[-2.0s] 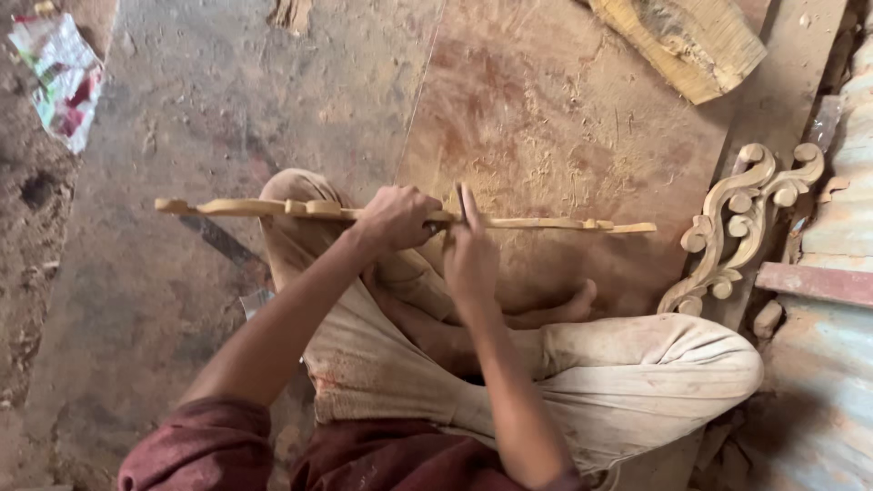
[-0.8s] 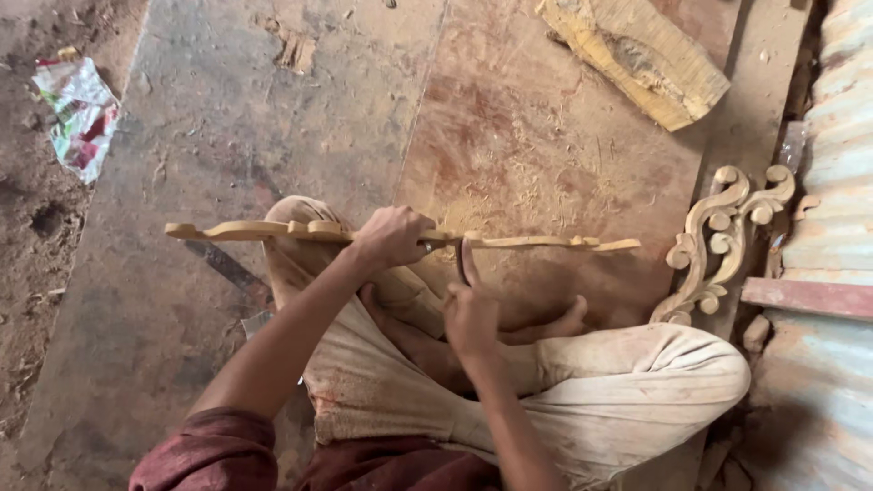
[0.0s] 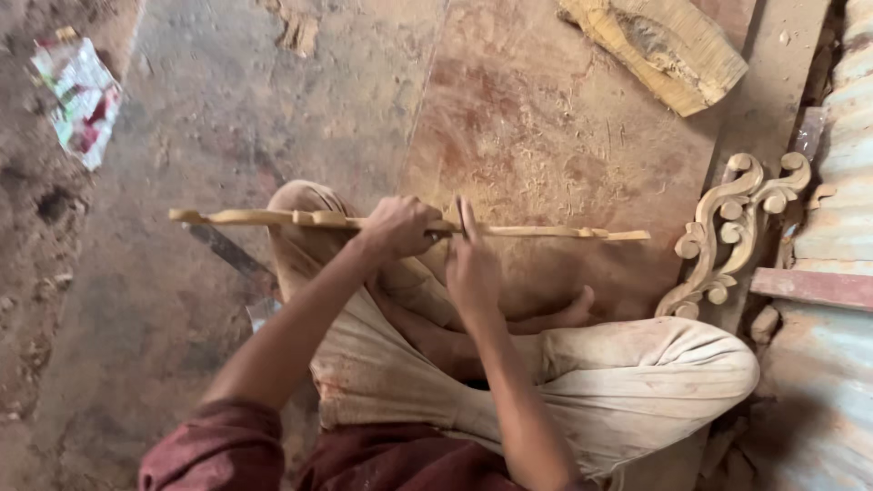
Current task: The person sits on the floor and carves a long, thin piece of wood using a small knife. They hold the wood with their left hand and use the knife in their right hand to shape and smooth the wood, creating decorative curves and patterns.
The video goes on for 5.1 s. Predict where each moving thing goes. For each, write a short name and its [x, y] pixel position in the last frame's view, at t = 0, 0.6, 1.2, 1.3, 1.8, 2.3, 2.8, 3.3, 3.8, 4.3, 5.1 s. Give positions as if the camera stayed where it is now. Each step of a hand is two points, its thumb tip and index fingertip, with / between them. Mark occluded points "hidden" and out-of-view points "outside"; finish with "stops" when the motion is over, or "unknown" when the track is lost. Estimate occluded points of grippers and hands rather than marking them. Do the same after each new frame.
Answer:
long thin carved wooden strip: [409, 226] [405, 224] [409, 225] [407, 231] [409, 225] [409, 223] [407, 223] [408, 224] [435, 203] [412, 230] [396, 242]
small flat brown carving tool: [462, 221] [463, 226] [465, 222] [463, 252] [486, 254] [478, 254] [470, 266] [465, 265] [553, 271] stops
left hand: [437, 234]/[424, 237] [433, 237]/[429, 228] [434, 230]/[422, 235] [434, 230]/[424, 228] [436, 231]/[427, 228] [443, 232]/[430, 229] [446, 231]/[437, 227] [433, 228]/[438, 219] [429, 191]/[420, 219] [414, 212]/[406, 247] [422, 250]/[411, 229]
right hand: [455, 248]/[459, 255] [460, 258]/[465, 225] [461, 248]/[465, 222] [456, 255]/[456, 266] [478, 289]/[470, 298] [474, 280]/[468, 294] [471, 299]/[468, 312] [472, 286]/[469, 296] [539, 301]/[528, 308] [534, 299]/[524, 303] [541, 295]/[526, 306]

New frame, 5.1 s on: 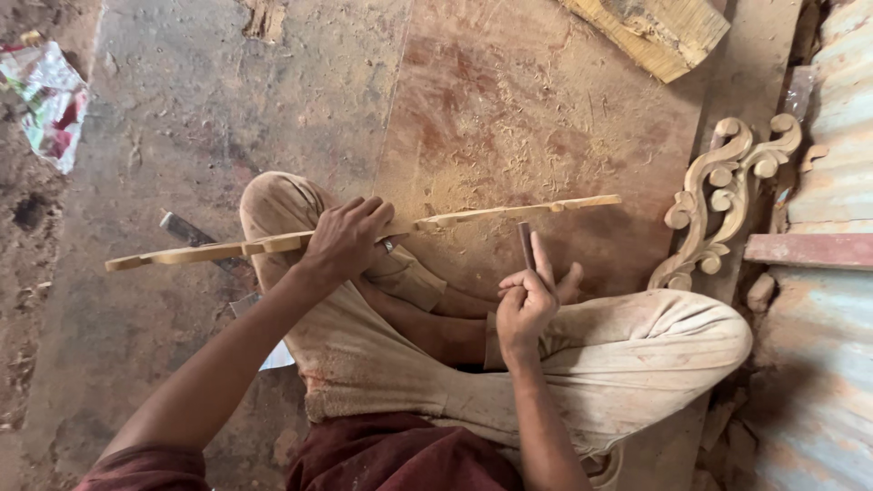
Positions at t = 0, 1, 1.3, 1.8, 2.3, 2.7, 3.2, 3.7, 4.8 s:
long thin carved wooden strip: [371, 233] [119, 53] [336, 195] [328, 229] [321, 231] [327, 227] [327, 231] [384, 228] [389, 224]
small flat brown carving tool: [528, 250] [531, 258] [615, 270] [492, 223] [474, 219] [460, 221] [466, 229] [463, 241] [424, 219]
left hand: [399, 240]/[385, 219] outside [328, 176]/[326, 186] [405, 209]/[399, 216] [406, 210]/[397, 216] [421, 245]/[397, 232] [338, 239]/[335, 222] [405, 231]/[388, 220] [409, 230]/[394, 223]
right hand: [521, 277]/[506, 289] [519, 284]/[505, 279] [573, 292]/[570, 276] [482, 253]/[472, 238] [461, 247]/[455, 231] [436, 250]/[453, 220] [459, 247]/[459, 230] [466, 248]/[469, 234] [418, 243]/[421, 198]

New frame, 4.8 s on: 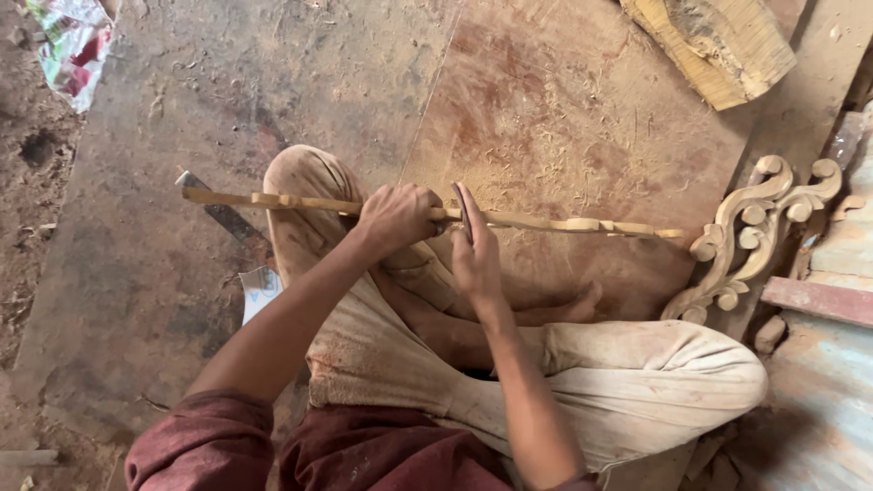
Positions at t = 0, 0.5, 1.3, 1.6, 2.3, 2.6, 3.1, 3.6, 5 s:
long thin carved wooden strip: [426, 213] [427, 216] [441, 212] [423, 196] [430, 195] [430, 191] [430, 189] [433, 192] [439, 194]
small flat brown carving tool: [464, 213] [458, 219] [457, 218] [460, 201] [465, 191] [467, 186] [464, 196] stops
left hand: [445, 222]/[430, 213] [438, 226]/[434, 215] [449, 233]/[446, 204] [448, 215]/[439, 191] [453, 213]/[447, 190] [457, 205]/[438, 187] [454, 207]/[438, 186] [457, 210]/[440, 187] [453, 210]/[445, 187]
right hand: [456, 237]/[463, 192] [458, 227]/[469, 180] [444, 226]/[459, 185] [451, 220]/[466, 171] [459, 209]/[472, 159] [456, 209]/[471, 158] [452, 222]/[473, 164] stops

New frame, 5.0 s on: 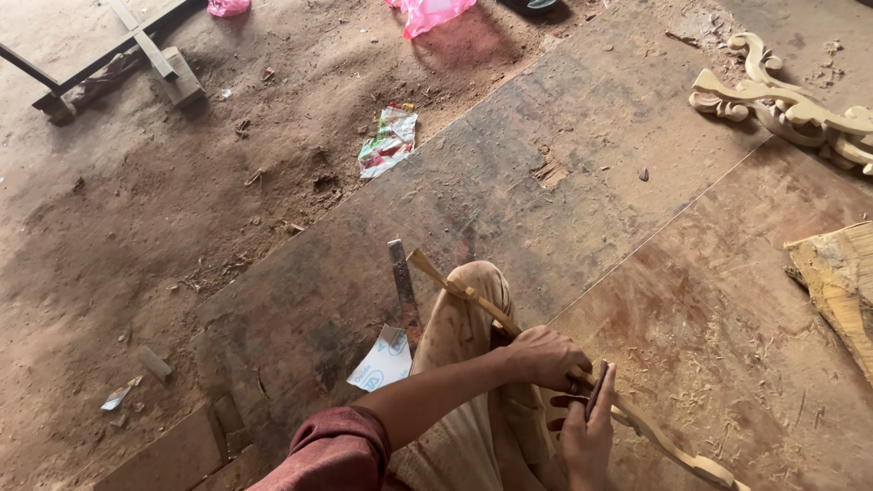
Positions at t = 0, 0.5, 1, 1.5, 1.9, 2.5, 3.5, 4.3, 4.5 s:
long thin carved wooden strip: [573, 372] [579, 372] [585, 367] [589, 383] [595, 382] [584, 390] [589, 385] [582, 384] [585, 373]
small flat brown carving tool: [596, 390] [608, 386] [612, 378] [610, 413] [612, 395] [597, 412] [610, 403] [606, 405] [603, 434]
left hand: [578, 393]/[581, 372] [583, 387]/[574, 376] [596, 386]/[584, 374] [601, 398]/[595, 388] [601, 399]/[594, 388] [593, 396]/[593, 385] [595, 401]/[591, 388] [594, 399]/[586, 389] [594, 394]/[598, 391]
right hand: [578, 402]/[616, 365] [592, 395]/[627, 360] [586, 400]/[616, 360] [601, 408]/[632, 376] [605, 407]/[630, 377] [595, 404]/[632, 377] [598, 406]/[629, 370] [605, 408]/[643, 368] [589, 462]/[610, 419]

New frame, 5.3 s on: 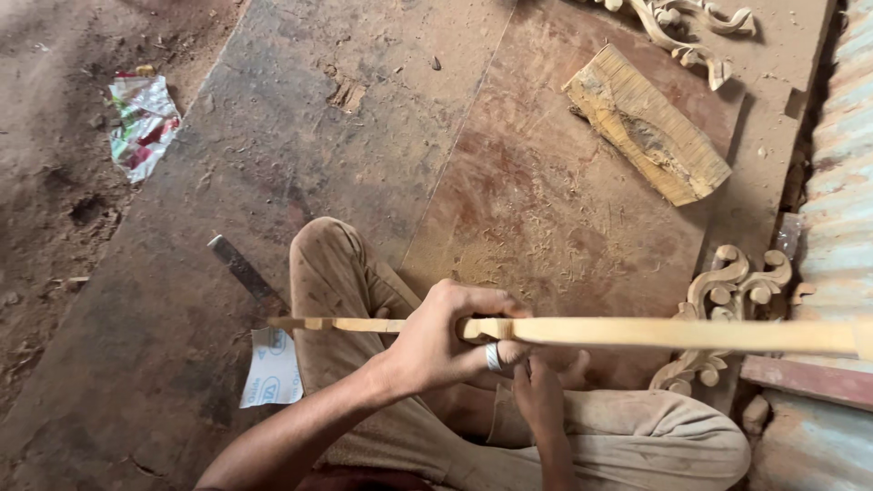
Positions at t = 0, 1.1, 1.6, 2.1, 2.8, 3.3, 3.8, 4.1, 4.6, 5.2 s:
long thin carved wooden strip: [471, 329] [478, 300] [469, 295] [408, 253] [457, 242] [464, 223] [451, 243] [452, 245] [453, 248] [451, 255]
small flat brown carving tool: [527, 368] [516, 349] [512, 348] [511, 339] hidden hidden [461, 330] [461, 335] stops
left hand: [524, 354]/[527, 322] [466, 298]/[511, 305] [462, 290]/[501, 294] [405, 234]/[452, 228] [473, 234]/[476, 232] [489, 207]/[481, 209] [466, 212]/[468, 218] [461, 237]/[462, 222] [461, 233]/[458, 229] [462, 235]/[459, 231]
right hand: [518, 365]/[525, 364] [517, 366]/[520, 327] [515, 366]/[519, 329] [517, 348]/[529, 314] [458, 344]/[470, 315] [453, 349]/[461, 324] [454, 348]/[459, 327] [455, 351]/[459, 330] [450, 356]/[454, 335] [443, 346]/[460, 339]

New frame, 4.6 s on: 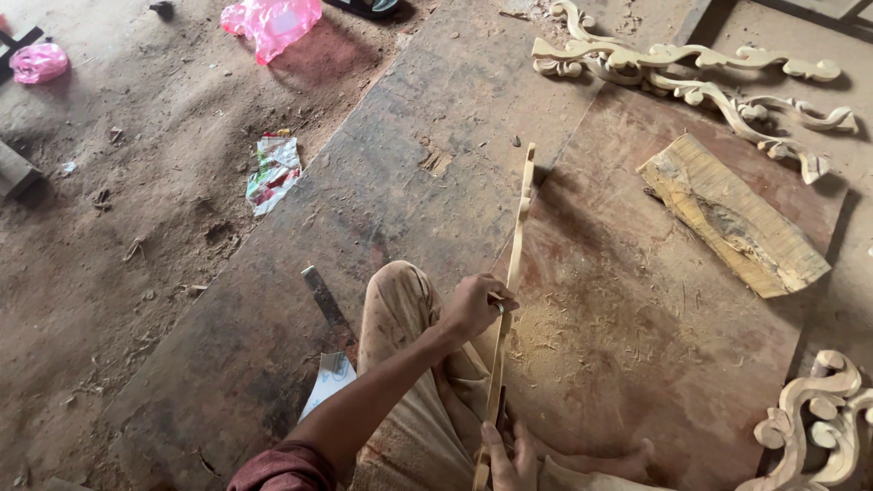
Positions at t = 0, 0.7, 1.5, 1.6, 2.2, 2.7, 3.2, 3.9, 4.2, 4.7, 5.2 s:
long thin carved wooden strip: [505, 321] [501, 327] [499, 324] [500, 325] [498, 325] [498, 322] [502, 341] [508, 309] [519, 280] [463, 366] [499, 366]
small flat brown carving tool: [501, 412] [496, 413] [497, 412] [496, 415] [495, 414] [495, 409] [498, 426] [507, 435] [568, 455] [576, 455] [640, 382]
left hand: [513, 305]/[511, 302] [514, 308]/[512, 305] [515, 309]/[514, 304] [515, 310]/[515, 304] [511, 311]/[513, 305] [508, 309]/[509, 304] [499, 355]/[504, 316] [515, 263]/[517, 264] [529, 277]/[530, 229] [468, 364]/[478, 360] [495, 368]/[515, 359]
right hand: [488, 434]/[495, 413] [481, 419]/[501, 419] [479, 415]/[502, 413] [479, 419]/[498, 415] [479, 419]/[510, 425] [478, 417]/[511, 424] [479, 422]/[505, 409] [491, 437]/[515, 404] [546, 464]/[564, 416] [591, 483]/[569, 428] [629, 380]/[643, 360]

